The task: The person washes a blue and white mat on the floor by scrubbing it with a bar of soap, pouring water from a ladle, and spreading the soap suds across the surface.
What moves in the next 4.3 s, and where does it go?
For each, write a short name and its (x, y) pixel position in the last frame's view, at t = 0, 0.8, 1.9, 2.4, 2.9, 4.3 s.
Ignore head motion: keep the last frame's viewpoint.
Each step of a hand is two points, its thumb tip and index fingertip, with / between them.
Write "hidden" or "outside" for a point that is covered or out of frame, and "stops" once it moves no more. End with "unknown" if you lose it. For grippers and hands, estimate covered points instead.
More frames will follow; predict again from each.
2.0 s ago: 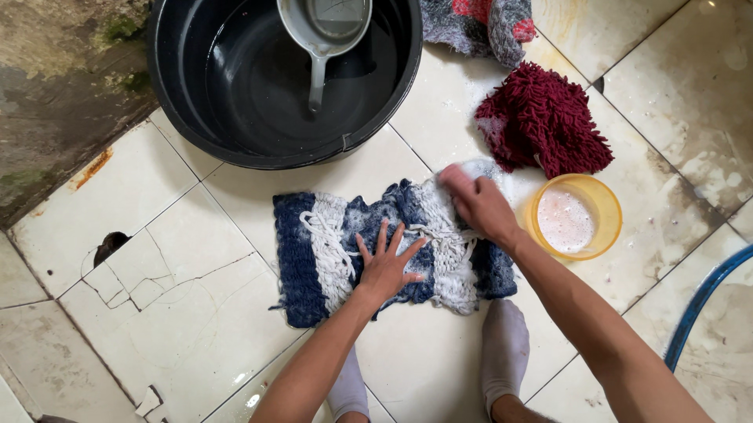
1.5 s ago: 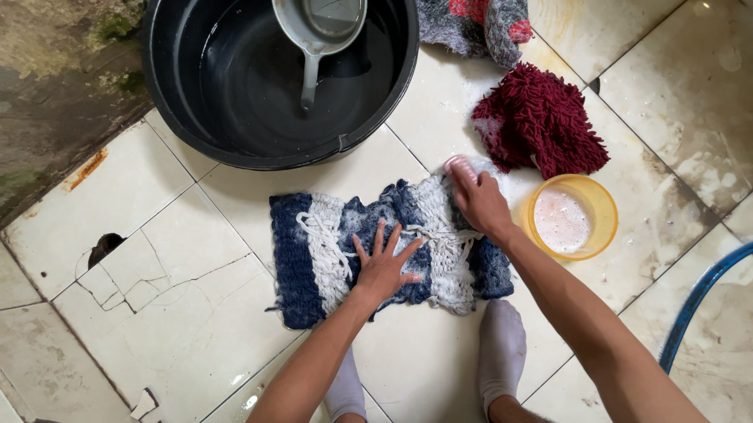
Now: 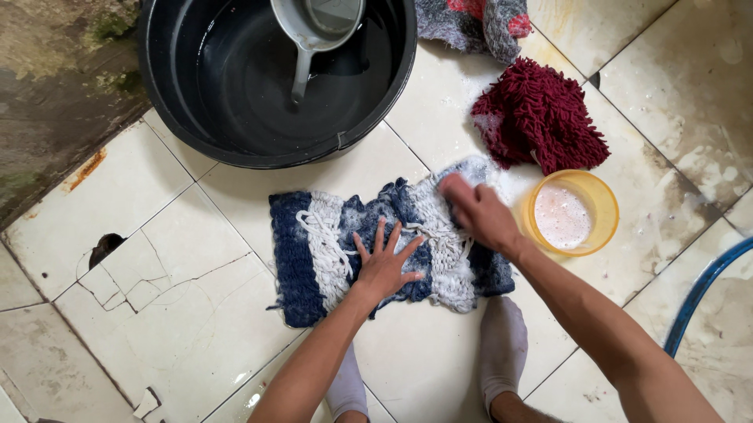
pink bar of soap: (456, 190) (473, 175) (456, 192) (444, 189) (432, 203) (430, 205)
right hand: (458, 201)/(466, 204) (467, 193)/(466, 166) (450, 211)/(452, 190) (439, 209)/(448, 197) (436, 223)/(419, 201) (426, 228)/(421, 200)

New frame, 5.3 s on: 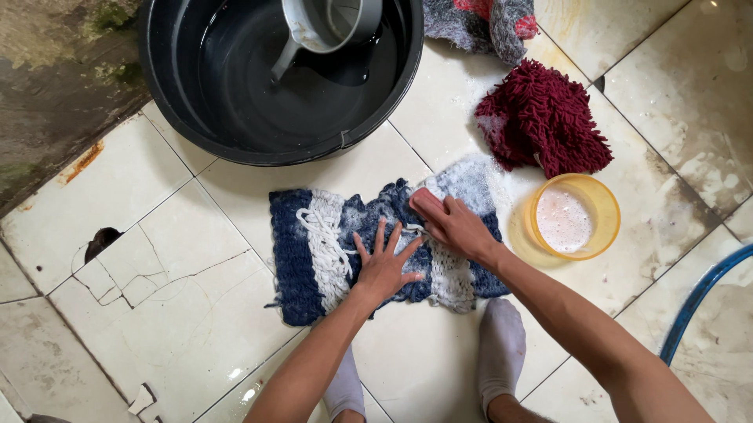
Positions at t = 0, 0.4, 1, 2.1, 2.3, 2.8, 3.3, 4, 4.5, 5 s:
pink bar of soap: (428, 204) (430, 196) (439, 214) (453, 189) (441, 190) (449, 177) (454, 176) (429, 206) (458, 203) (463, 211)
right hand: (426, 225)/(415, 196) (426, 220)/(420, 194) (444, 241)/(427, 220) (454, 210)/(439, 188) (443, 198)/(452, 204) (442, 197)/(437, 170) (447, 194)/(444, 166) (427, 229)/(415, 207) (456, 218)/(460, 206) (451, 232)/(444, 210)

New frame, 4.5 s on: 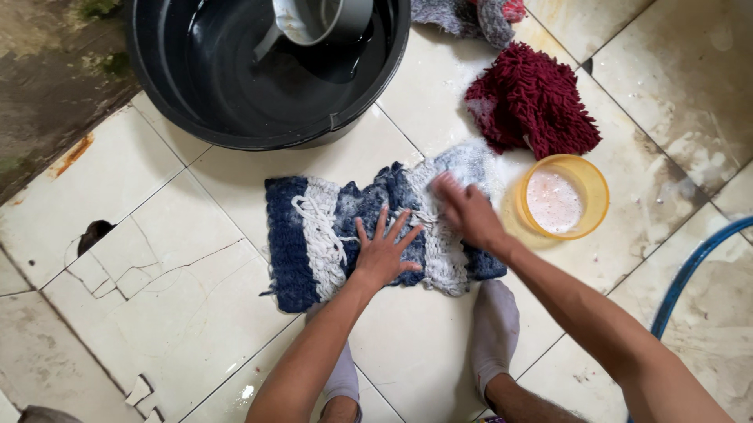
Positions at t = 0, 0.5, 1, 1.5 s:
pink bar of soap: (446, 189) (450, 197) (458, 200) (457, 190)
right hand: (445, 204)/(448, 193) (440, 218)/(432, 197) (450, 217)/(445, 192) (448, 209)/(442, 185)

